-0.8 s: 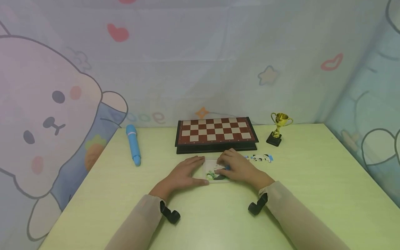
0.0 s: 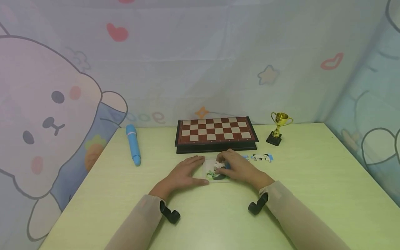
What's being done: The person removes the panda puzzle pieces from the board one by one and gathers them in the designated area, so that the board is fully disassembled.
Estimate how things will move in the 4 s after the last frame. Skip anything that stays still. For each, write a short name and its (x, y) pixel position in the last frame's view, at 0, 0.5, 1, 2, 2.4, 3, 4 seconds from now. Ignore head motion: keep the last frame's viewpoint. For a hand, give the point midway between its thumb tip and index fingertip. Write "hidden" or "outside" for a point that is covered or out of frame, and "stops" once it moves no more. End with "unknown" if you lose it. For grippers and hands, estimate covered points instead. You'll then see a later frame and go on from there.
black and white panda puzzle piece: (219, 167) (219, 167) (218, 167) (219, 167) (224, 166) (258, 164) (261, 169)
right hand: (214, 164) (214, 164) (213, 162) (214, 161) (220, 160) (250, 159) (254, 162)

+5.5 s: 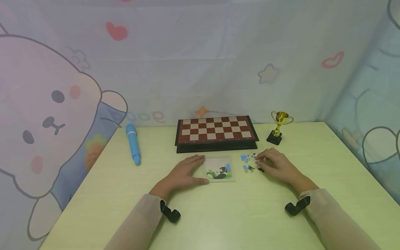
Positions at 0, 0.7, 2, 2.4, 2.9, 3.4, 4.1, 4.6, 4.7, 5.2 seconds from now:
right hand: (253, 160) (236, 161) (220, 166) (221, 166) (220, 166) (220, 166) (220, 167) (220, 167) (220, 167) (226, 165)

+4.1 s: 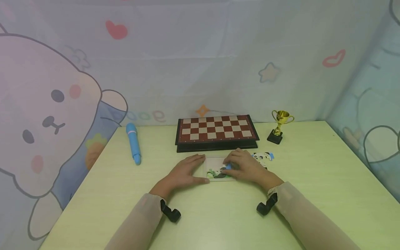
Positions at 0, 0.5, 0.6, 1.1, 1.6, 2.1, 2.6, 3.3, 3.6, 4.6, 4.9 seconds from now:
blue sky edge puzzle piece: (228, 167) (228, 167) (228, 166) (233, 165) (270, 162) (275, 165) stops
right hand: (220, 166) (220, 166) (220, 166) (226, 164) (260, 161) (266, 163) (265, 164) (265, 164) (265, 163) (267, 161) (267, 158)

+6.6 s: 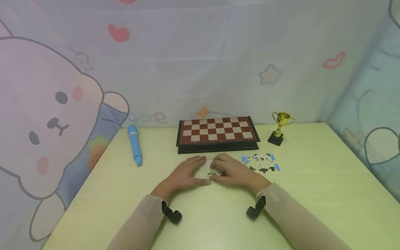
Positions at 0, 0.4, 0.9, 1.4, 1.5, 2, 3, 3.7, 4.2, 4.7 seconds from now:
green bamboo corner puzzle piece: (212, 174) (212, 174) (211, 174) (212, 173) (212, 173) (212, 170) (251, 178) stops
right hand: (209, 170) (210, 171) (209, 170) (208, 169) (208, 169) (208, 164) (246, 173) (238, 171) (214, 171) (214, 173)

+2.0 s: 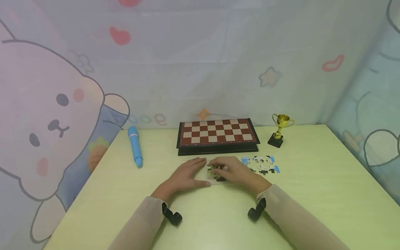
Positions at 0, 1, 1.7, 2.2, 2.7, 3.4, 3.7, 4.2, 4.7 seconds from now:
green bamboo corner puzzle piece: (212, 172) (251, 180) stops
black panda body puzzle piece: (221, 178) (221, 178) (221, 178) (220, 176) (221, 176) (222, 174) (241, 173) (268, 180) (268, 182)
right hand: (208, 166) (246, 175) (238, 172) (214, 173) (214, 174) (216, 169) (234, 168) (260, 175) (260, 177)

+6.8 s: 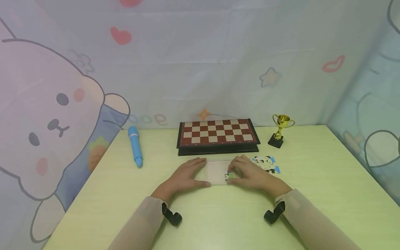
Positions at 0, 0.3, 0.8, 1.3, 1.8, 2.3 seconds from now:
green grass corner puzzle piece: (229, 176) (230, 176) (230, 175) (232, 173) (275, 176) (282, 180)
right hand: (225, 174) (225, 173) (225, 172) (228, 169) (265, 171) (274, 174)

